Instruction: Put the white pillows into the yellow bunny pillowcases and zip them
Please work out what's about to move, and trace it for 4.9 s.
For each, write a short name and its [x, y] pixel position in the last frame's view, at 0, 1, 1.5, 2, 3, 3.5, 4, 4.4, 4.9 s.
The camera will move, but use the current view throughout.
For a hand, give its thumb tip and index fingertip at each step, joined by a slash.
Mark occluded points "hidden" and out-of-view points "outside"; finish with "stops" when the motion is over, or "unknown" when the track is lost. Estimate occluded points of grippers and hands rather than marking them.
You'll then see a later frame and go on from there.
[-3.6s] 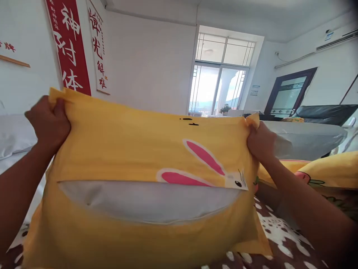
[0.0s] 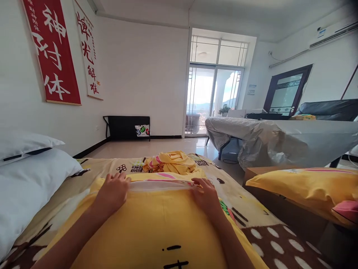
pillow in yellow bunny pillowcase: [157, 224] [165, 227] [162, 229] [169, 227] [168, 233] [167, 232] [169, 229] stops
right hand: [193, 188]/[191, 182] [203, 188]/[199, 191] [204, 185]/[201, 188] [205, 185]/[203, 188] [202, 187]/[200, 189] [203, 188]/[199, 187] [204, 189]/[199, 188] [204, 188]/[198, 187] [202, 186]/[198, 188]

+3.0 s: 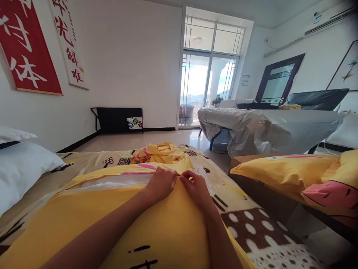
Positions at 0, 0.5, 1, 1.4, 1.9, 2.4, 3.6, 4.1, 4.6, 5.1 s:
left hand: [176, 176]/[179, 179] [178, 178]/[178, 179] [179, 179]/[177, 179] [176, 175]/[177, 177] [177, 175]/[178, 178] [177, 171]/[174, 178] [169, 174]/[169, 174] [165, 173]/[165, 172] [163, 176]/[166, 174] [165, 176]/[166, 173]
right hand: [182, 177]/[180, 179] [183, 178]/[179, 178] [183, 179]/[179, 178] [184, 178]/[179, 177] [182, 176]/[178, 179] [182, 176]/[178, 178] [184, 176]/[180, 179] [184, 176]/[181, 180] [169, 179]/[164, 178] [175, 177]/[172, 181]

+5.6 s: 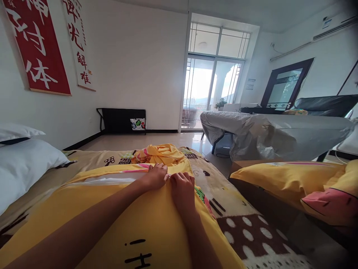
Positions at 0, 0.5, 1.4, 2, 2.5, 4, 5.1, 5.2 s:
pillow in yellow bunny pillowcase: [139, 219] [138, 220] [138, 219] [119, 230] [93, 242] [73, 246] [85, 239] [84, 238]
left hand: [168, 174]/[166, 176] [166, 172]/[164, 177] [145, 170]/[141, 176] [124, 181]/[122, 191] [106, 207]/[110, 218] [83, 244]/[103, 237] [51, 208]/[59, 215] [41, 207]/[43, 219]
right hand: [172, 177]/[170, 182] [173, 177]/[171, 181] [175, 177]/[172, 182] [154, 191]/[147, 192] [124, 205]/[117, 219] [103, 233]/[100, 237] [119, 215]/[116, 226] [120, 213]/[117, 224]

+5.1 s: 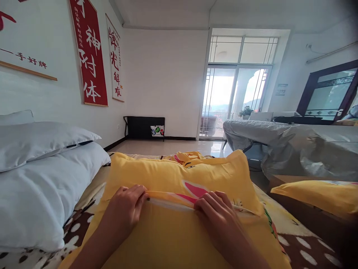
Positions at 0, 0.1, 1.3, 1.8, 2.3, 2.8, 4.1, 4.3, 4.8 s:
pillow in yellow bunny pillowcase: [176, 218] [175, 218] [162, 217] [167, 212] [170, 211] stops
left hand: [146, 193]/[147, 199] [138, 191]/[137, 200] [118, 188]/[120, 197] [126, 192]/[132, 194] [125, 189]/[127, 194] [120, 188]/[121, 194] [115, 187]/[114, 195] [113, 185]/[113, 189] [116, 190]/[117, 193]
right hand: [200, 204]/[197, 213] [201, 203]/[198, 212] [133, 185]/[129, 193] [139, 182]/[135, 188] [133, 187]/[129, 191] [136, 187]/[132, 194] [140, 189]/[134, 195] stops

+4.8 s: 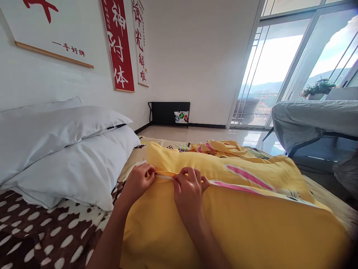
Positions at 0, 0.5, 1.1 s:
right hand: [179, 176]/[173, 182] [179, 178]/[173, 184] [188, 177]/[179, 172]

